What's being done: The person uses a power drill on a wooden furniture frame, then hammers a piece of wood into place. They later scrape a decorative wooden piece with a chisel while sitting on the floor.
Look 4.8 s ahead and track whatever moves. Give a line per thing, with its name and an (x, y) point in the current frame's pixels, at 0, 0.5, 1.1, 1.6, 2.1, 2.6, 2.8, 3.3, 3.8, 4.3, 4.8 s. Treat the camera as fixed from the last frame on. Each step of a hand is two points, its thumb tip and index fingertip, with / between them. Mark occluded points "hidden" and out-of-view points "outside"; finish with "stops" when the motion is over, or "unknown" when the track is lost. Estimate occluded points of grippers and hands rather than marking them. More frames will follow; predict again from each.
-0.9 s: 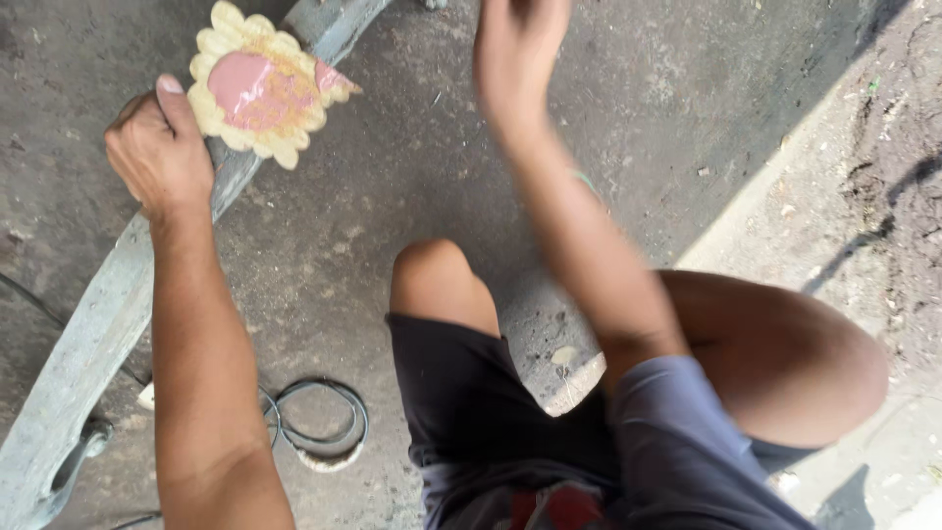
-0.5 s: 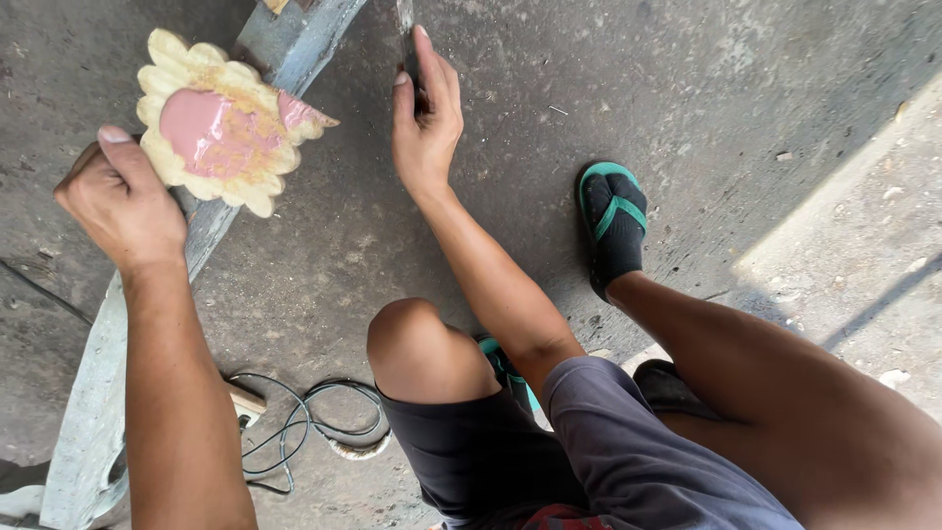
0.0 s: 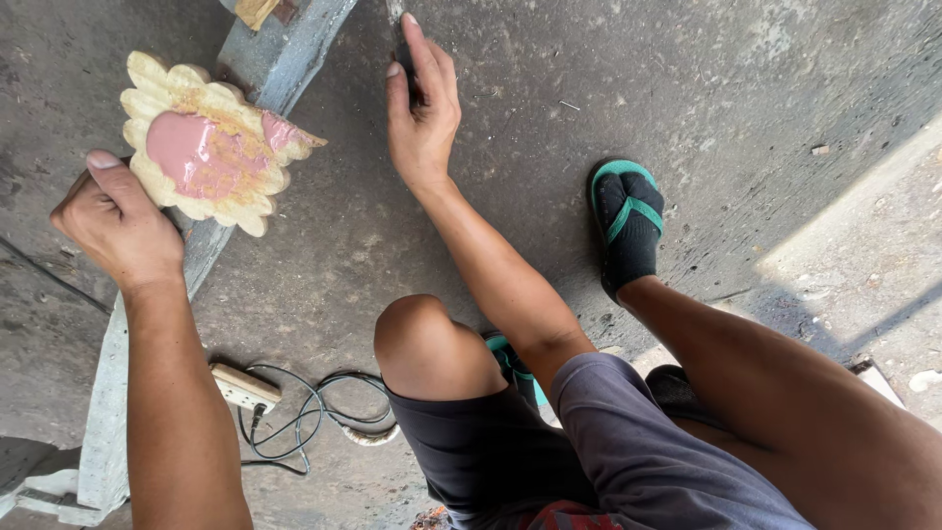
scalloped wooden piece with pink putty: (210, 147) (209, 152) (204, 158) (200, 160) (192, 152) (191, 151) (190, 150) (188, 150) (189, 150) (204, 144) (208, 149)
thin metal scraper: (400, 37) (380, 38) (408, 41) (373, 77) (358, 81) (353, 80) (350, 83) (360, 83) (355, 83) (431, 50) (435, 49)
left hand: (102, 167)/(145, 197) (99, 167)/(140, 199) (95, 167)/(135, 205) (95, 168)/(131, 209) (85, 168)/(131, 211) (86, 167)/(130, 212) (85, 167)/(131, 213) (82, 167)/(131, 214) (85, 169)/(128, 209) (91, 162)/(130, 210) (94, 169)/(142, 211)
right hand: (396, 68)/(408, 25) (365, 79)/(383, 31) (411, 84)/(414, 41) (369, 120)/(392, 59) (349, 111)/(377, 52) (340, 102)/(368, 44) (339, 109)/(363, 51) (345, 111)/(369, 52) (349, 114)/(372, 55) (447, 98)/(438, 50) (451, 83)/(440, 37)

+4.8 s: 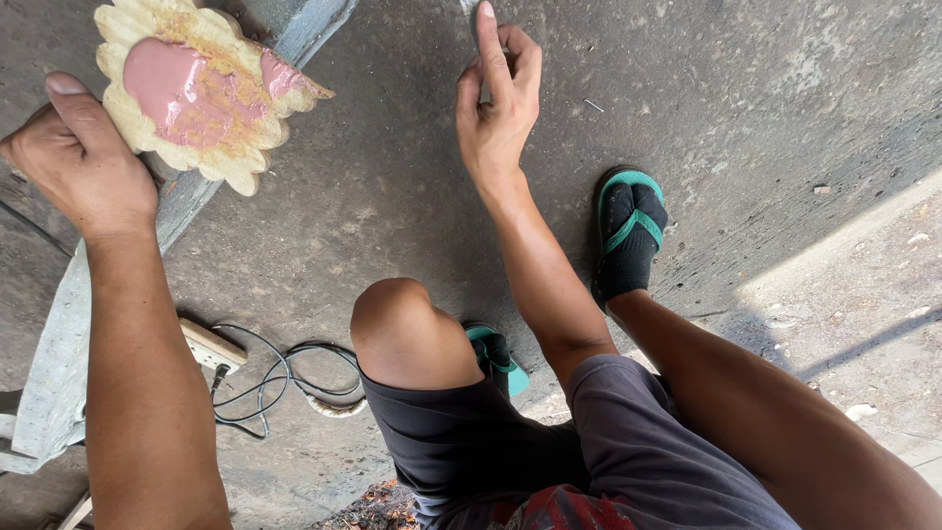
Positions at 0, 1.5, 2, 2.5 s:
scalloped wooden piece with pink putty: (199, 88) (245, 74) (285, 82) hidden
thin metal scraper: (474, 21) hidden (610, 63) outside
left hand: (62, 93)/(115, 149) (107, 92)/(134, 128) (161, 96)/(158, 108) unknown
right hand: (482, 61)/(483, 10) (566, 40)/(565, 33) (677, 90)/(619, 88) (571, 18)/outside

